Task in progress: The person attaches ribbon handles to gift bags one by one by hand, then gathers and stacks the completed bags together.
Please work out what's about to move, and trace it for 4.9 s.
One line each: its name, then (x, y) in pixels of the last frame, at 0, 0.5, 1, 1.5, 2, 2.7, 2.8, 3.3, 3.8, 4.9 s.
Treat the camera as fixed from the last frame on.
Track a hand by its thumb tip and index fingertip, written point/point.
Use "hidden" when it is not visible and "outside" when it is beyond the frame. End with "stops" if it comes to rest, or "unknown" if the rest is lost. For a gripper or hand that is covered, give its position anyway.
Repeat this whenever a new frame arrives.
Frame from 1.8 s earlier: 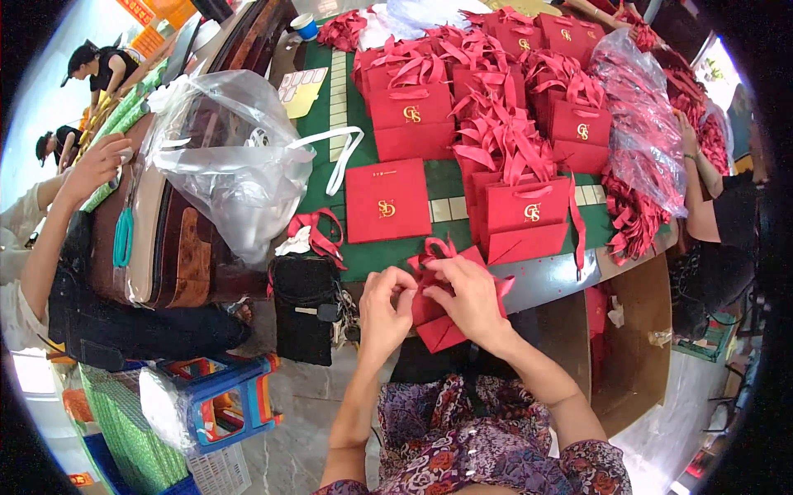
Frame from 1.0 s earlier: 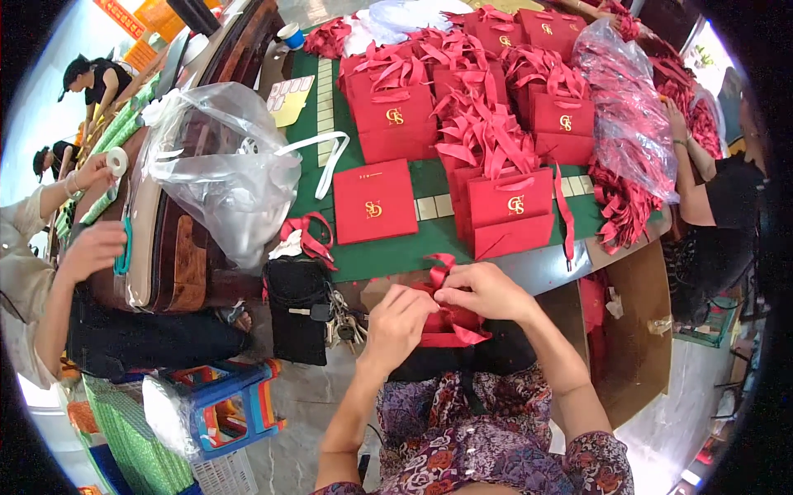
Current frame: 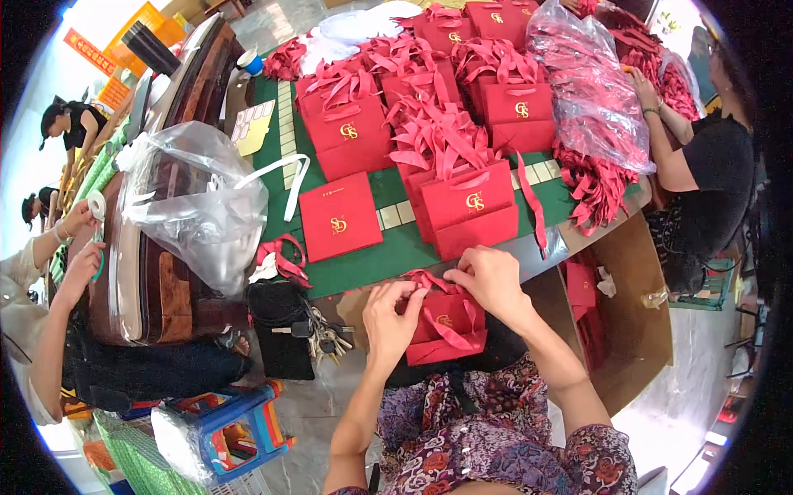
red gift bag with gold logo: (445, 325) (452, 321) (446, 304) (459, 329) (440, 198) (478, 227) stops
red gift bag with gold logo: (341, 217) (341, 217) (341, 217) (341, 217) (341, 217) (348, 215) (350, 216) (370, 266) (385, 271) (423, 321)
red ribbon handle: (534, 204) (534, 204) (534, 204) (534, 204) (534, 204) (534, 204) (534, 204) (534, 222) (539, 233) (496, 265)
left hand: (420, 290)/(412, 288) (443, 293)/(433, 285) (424, 288)/(408, 260) (432, 322)/(425, 303) (403, 208)/(393, 186) (335, 198)/(320, 180) (337, 202)/(317, 186) (349, 287)/(329, 279) (381, 274)/(352, 248) (420, 311)/(405, 297)
right hand: (451, 276)/(467, 271) (451, 276)/(449, 269) (462, 264)/(458, 263) (483, 207)/(480, 209) (505, 227)/(508, 195) (523, 244)/(531, 222) (538, 245)/(541, 224) (536, 285)/(532, 268) (511, 299)/(515, 291) (450, 313)/(449, 304)

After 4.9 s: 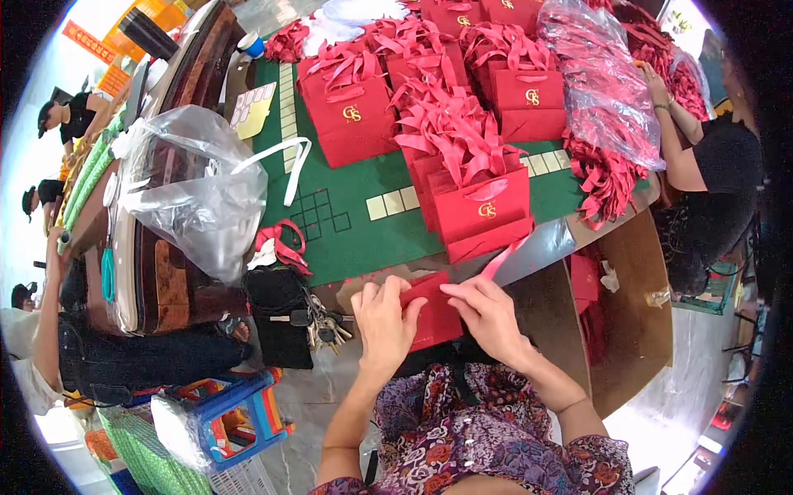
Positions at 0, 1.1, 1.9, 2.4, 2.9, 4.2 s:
red gift bag with gold logo: (425, 312) (448, 311) (458, 316) (415, 301) (398, 295) (411, 304)
red ribbon handle: (503, 257) (526, 266) (531, 271) (465, 304) (444, 282) (443, 289)
left hand: (422, 300)/(407, 286) (450, 306)/(444, 299) (459, 326)/(462, 322) (404, 272)/(396, 271) (493, 333)/(493, 302) (381, 299)/(370, 279)
right hand: (452, 303)/(452, 294) (461, 304)/(461, 297) (465, 289)/(469, 289) (491, 333)/(494, 318) (482, 324)/(482, 317) (396, 296)/(399, 288)

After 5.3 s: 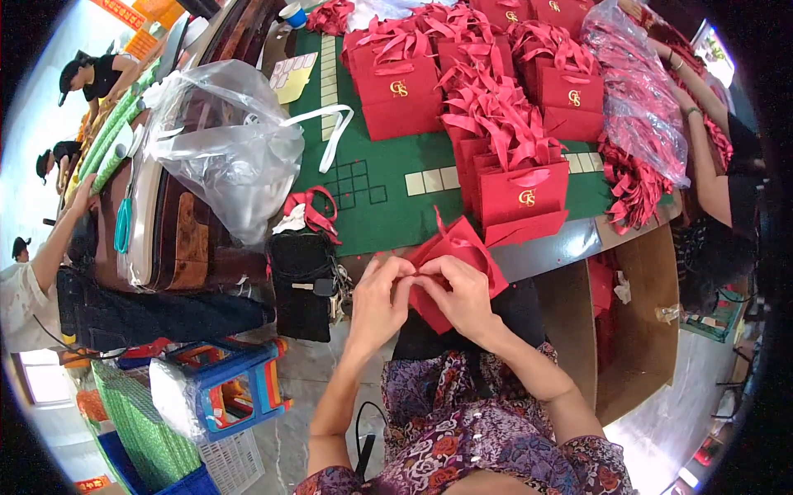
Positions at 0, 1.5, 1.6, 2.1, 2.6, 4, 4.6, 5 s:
red gift bag with gold logo: (454, 275) (430, 286) (429, 283) (429, 280) (423, 271) (435, 276) (436, 279) (434, 283)
red ribbon handle: (477, 250) (428, 291) (428, 290) (426, 283) (414, 232) (408, 209) stops
left hand: (410, 278)/(407, 271) (393, 247)/(388, 237) (394, 239)/(386, 232) (408, 236)/(402, 235) (403, 233)/(400, 219) (466, 314)/(475, 294) (413, 275)/(400, 247) (412, 279)/(396, 251)
right hand: (422, 281)/(427, 272) (413, 214)/(423, 216) (429, 202)/(439, 202) (425, 222)/(428, 216) (423, 224)/(424, 221) (525, 253)/(535, 230) (574, 252)/(577, 238) (588, 254)/(601, 239)

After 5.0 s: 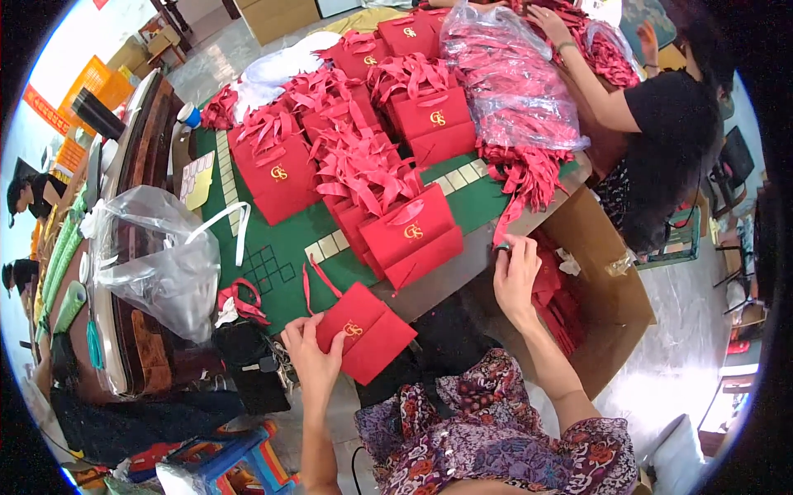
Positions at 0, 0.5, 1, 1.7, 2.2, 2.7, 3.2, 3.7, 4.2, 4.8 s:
red gift bag with gold logo: (361, 333) (368, 332) (373, 336) (385, 334) (383, 333) (389, 332) (395, 336) (339, 319) (329, 318) (329, 318)
red ribbon handle: (316, 277) (322, 278) (345, 282) (358, 289) (356, 293) (363, 302) (346, 313) (315, 275) (296, 297) (296, 297)
red ribbon handle: (506, 222) (494, 232) (456, 261) (474, 273) (464, 279) (460, 270) (457, 280) (372, 300) (350, 301) (341, 298)
left hand: (341, 335)/(318, 316) (360, 322)/(339, 299) (368, 324)/(357, 311) (375, 327)/(372, 316) (380, 328)/(371, 320) (384, 340)/(383, 335) (385, 344)/(383, 340) (325, 291)/(315, 286) (394, 331)/(382, 311) (378, 334)/(367, 318)
right hand: (501, 253)/(508, 236) (471, 268)/(481, 263) (386, 318)/(387, 312) (389, 323)/(398, 318) (388, 322)/(387, 317) (389, 326)/(385, 320) (380, 316)/(376, 312) (415, 328)/(421, 320) (402, 335)/(403, 327) (371, 329)/(359, 319)

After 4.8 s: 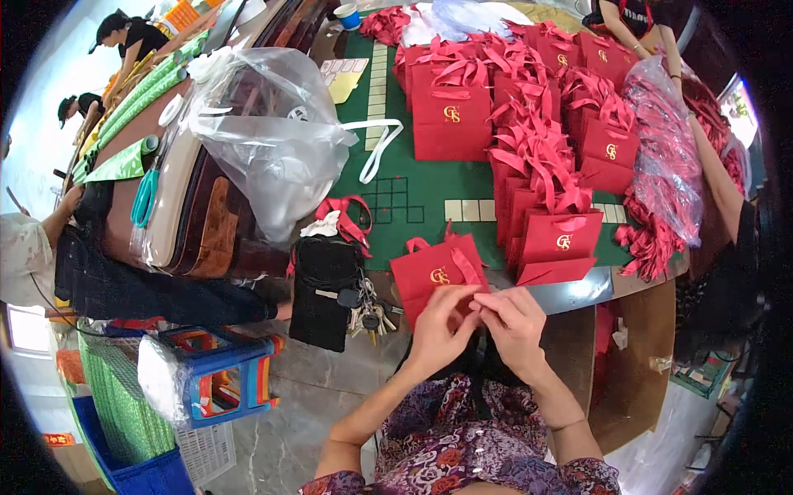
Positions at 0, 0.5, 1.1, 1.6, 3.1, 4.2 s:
red gift bag with gold logo: (440, 280) (440, 280) (457, 296) (464, 298) (475, 288) (456, 309)
red ribbon handle: (418, 244) (418, 244) (427, 255) (437, 257) (432, 255) hidden
red ribbon handle: (466, 267) (465, 266) (495, 298) (483, 271) (488, 266) (466, 327)
left hand: (479, 319)/(477, 298) (447, 299)/(447, 295) (417, 279)/(416, 271) (424, 283)/(427, 278) (430, 286)/(436, 276) (433, 295)/(436, 288)
right hand: (480, 312)/(480, 298) (457, 303)/(459, 292) (435, 282)/(442, 278) (441, 287)/(451, 287) (440, 289)/(452, 286) (443, 280)/(442, 278)

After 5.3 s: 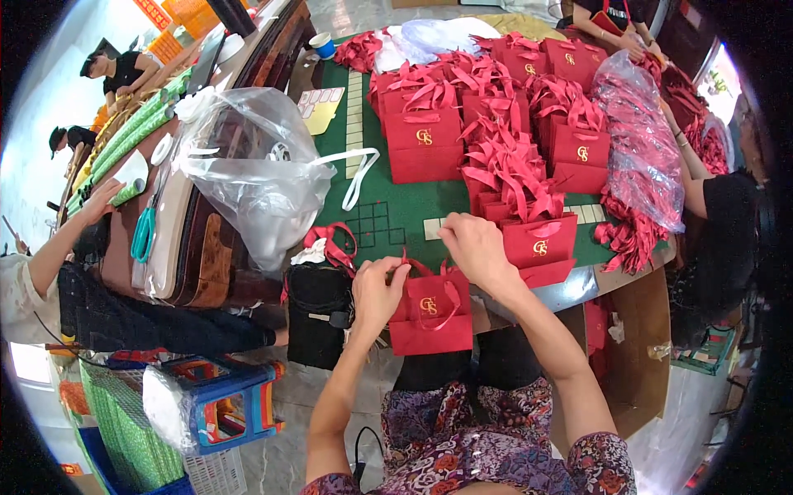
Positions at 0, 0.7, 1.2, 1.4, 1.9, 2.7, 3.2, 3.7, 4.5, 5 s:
red gift bag with gold logo: (430, 312) (432, 307) (424, 294) (424, 296) (418, 281) (515, 258) (506, 237) (510, 223) (521, 241) hidden
red ribbon handle: (445, 312) (445, 312) (425, 252) (423, 246) (422, 202) hidden hidden hidden hidden hidden
stack of red gift bags: (515, 202) (515, 202) (515, 202) (515, 202) (515, 202) (498, 216) (493, 200) (497, 192) (508, 213) (504, 227)
left hand: (406, 268)/(398, 263) (422, 265)/(416, 263) (399, 286)/(371, 248) (414, 312)/(394, 271) (412, 302)/(382, 260) (504, 277)/(446, 230) (497, 257)/(449, 195) (502, 210)/(474, 189) (505, 237)/(488, 209) (466, 278)/(403, 229)
right hand: (441, 230)/(449, 230) (428, 255)/(429, 253) (442, 238)/(444, 239) (441, 226)/(443, 230) (483, 240)/(487, 207) (538, 277)/(558, 259) (527, 251)/(550, 221) (526, 232)/(547, 206) (540, 235)/(555, 212) (539, 252)/(542, 210)

